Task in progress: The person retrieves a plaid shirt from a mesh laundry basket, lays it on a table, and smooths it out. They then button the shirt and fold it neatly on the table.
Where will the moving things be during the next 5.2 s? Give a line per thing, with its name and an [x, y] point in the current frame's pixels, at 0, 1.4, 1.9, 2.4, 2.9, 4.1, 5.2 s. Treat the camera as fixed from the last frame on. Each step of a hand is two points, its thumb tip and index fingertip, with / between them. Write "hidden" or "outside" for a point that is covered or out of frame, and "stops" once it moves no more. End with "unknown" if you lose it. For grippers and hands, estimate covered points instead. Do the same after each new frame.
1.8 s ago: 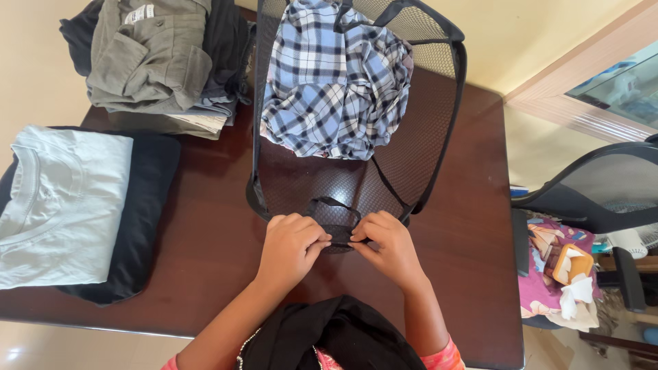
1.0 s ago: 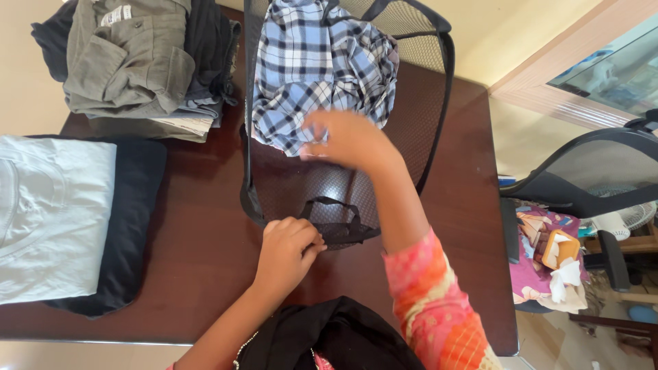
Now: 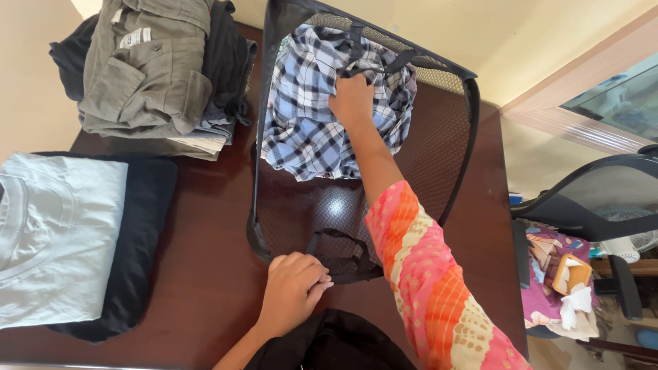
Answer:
blue plaid shirt: [337, 105] [337, 120] [337, 126] [346, 143] [335, 134] [343, 223] [555, 221]
black mesh laundry basket: [360, 146] [360, 162] [355, 171] [358, 173] [353, 171] [343, 193] [349, 196]
left hand: [329, 281]/[322, 281] [331, 287]/[326, 287] [330, 283]/[322, 283] [332, 279]/[324, 279] [333, 281]/[325, 283] [329, 257]/[319, 257] [356, 110]/[349, 109]
right hand: [331, 100]/[339, 84] [326, 135]/[345, 104] [330, 140]/[345, 121] [343, 170]/[350, 155] [335, 156]/[342, 136] [368, 152]/[389, 106] [636, 257]/outside

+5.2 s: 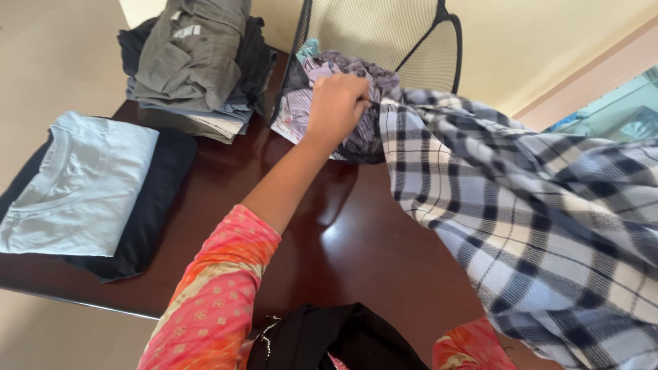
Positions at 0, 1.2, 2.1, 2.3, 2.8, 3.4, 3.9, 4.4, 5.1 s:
blue plaid shirt: [535, 211] [430, 247] [359, 220] [357, 216] [356, 207] [339, 245] [341, 282] [343, 283] [358, 307]
black mesh laundry basket: [365, 67] hidden [374, 56] [374, 50] [340, 162] stops
right hand: [608, 249]/outside [468, 238]/[502, 233] [357, 168]/[377, 155] [359, 161]/[380, 150] [362, 167]/[380, 158] [334, 231]/[344, 209] [326, 294]/[335, 261] [333, 311]/[338, 276] [405, 347]/[407, 340]

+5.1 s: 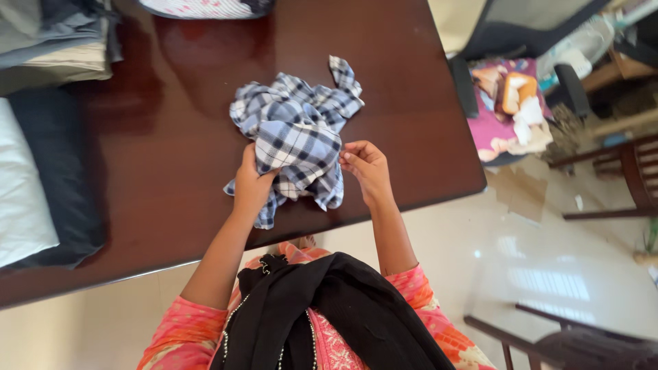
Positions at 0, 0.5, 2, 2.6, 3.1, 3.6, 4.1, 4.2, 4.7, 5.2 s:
blue plaid shirt: [296, 139] [328, 143] [344, 136] [365, 122] [386, 94] [372, 106] [383, 116] [384, 117] [373, 116] [363, 124]
left hand: [279, 166]/[263, 143] [324, 180]/[314, 153] [301, 91]/[300, 88] [366, 96]/[369, 75] [360, 38]/[363, 12] [332, 67]/[324, 59] [296, 112]/[282, 108] [282, 114]/[269, 112] [374, 158]/[345, 135] [313, 164]/[312, 166]
right hand: [348, 153]/[348, 147] [372, 181]/[372, 164] [414, 109]/[409, 96] [417, 87]/[420, 72] [435, 42]/[437, 28] [439, 45]/[433, 40] [448, 22]/[454, 16] [453, 23]/[458, 16] [437, 53]/[430, 35] [447, 72]/[439, 42]

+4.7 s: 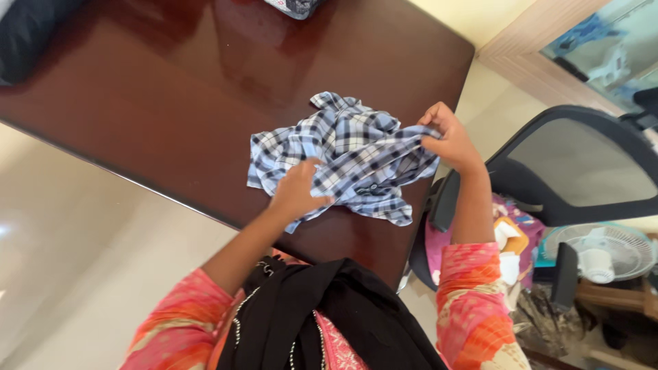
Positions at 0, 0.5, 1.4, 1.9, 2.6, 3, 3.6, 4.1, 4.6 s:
blue plaid shirt: [344, 159] [330, 160] [350, 155] [336, 155] [345, 167] [341, 147] [325, 147] [320, 152] [282, 154]
left hand: [325, 196]/[313, 161] [267, 166]/[266, 168] [273, 170]/[271, 157] [272, 178]/[268, 166] [254, 154]/[256, 131] [256, 138]/[252, 117] [213, 160]/[215, 146] [226, 195]/[237, 172] [171, 184]/[173, 166]
right hand: [425, 141]/[426, 122] [424, 162]/[431, 133] [461, 132]/[473, 126] [432, 145]/[429, 132] [454, 124]/[452, 116] [455, 23]/[450, 14] [402, 19]/[399, 11] outside [276, 57]/[272, 36]

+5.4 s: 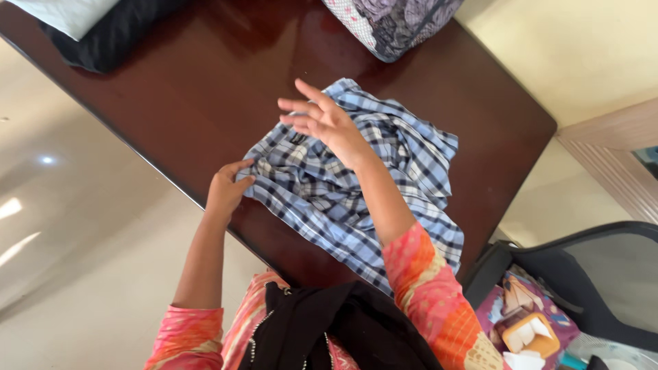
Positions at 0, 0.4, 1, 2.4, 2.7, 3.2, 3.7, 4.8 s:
blue plaid shirt: [350, 180] [359, 166] [374, 161] [361, 155] [360, 151] [365, 146] [386, 144] [523, 69]
left hand: [255, 179]/[254, 163] [254, 176]/[254, 163] [255, 141]/[258, 127] [297, 170]/[269, 133] [315, 215]/[304, 175] [291, 186]/[301, 171] [284, 136]/[303, 122] outside
right hand: [314, 127]/[303, 95] [427, 239]/[434, 231] [433, 277]/[437, 264] [432, 229]/[446, 223] [417, 235]/[429, 226] [427, 239]/[428, 231] [487, 239]/[485, 229] outside

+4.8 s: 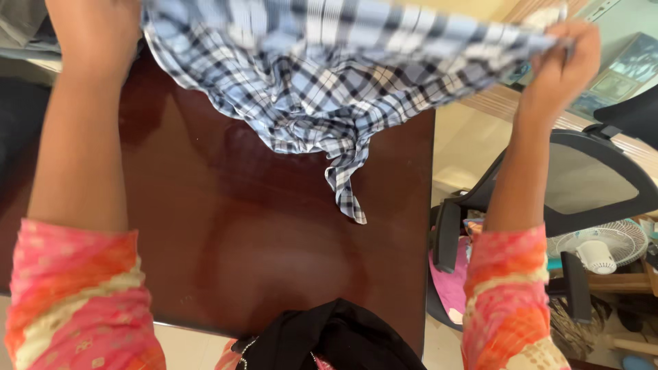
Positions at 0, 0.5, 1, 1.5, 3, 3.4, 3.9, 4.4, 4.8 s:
blue plaid shirt: [334, 72] [284, 171] [279, 177] [281, 180] [283, 189] [272, 189] [266, 193] [261, 189] [246, 185]
left hand: [138, 41]/[145, 24] [170, 265]/[183, 243] [152, 278]/[149, 267] [191, 272]/[184, 265] [229, 237]/[201, 219] [228, 241]/[200, 223] [228, 218]/[222, 208] [256, 174]/[255, 174] [226, 159]/[211, 158]
right hand: [555, 44]/[548, 46] [403, 257]/[393, 249] [388, 272]/[381, 267] [386, 272]/[380, 265] [400, 233]/[403, 228] [400, 217]/[409, 209] [366, 125]/[373, 124] [341, 134]/[337, 118] [317, 223]/[309, 217]

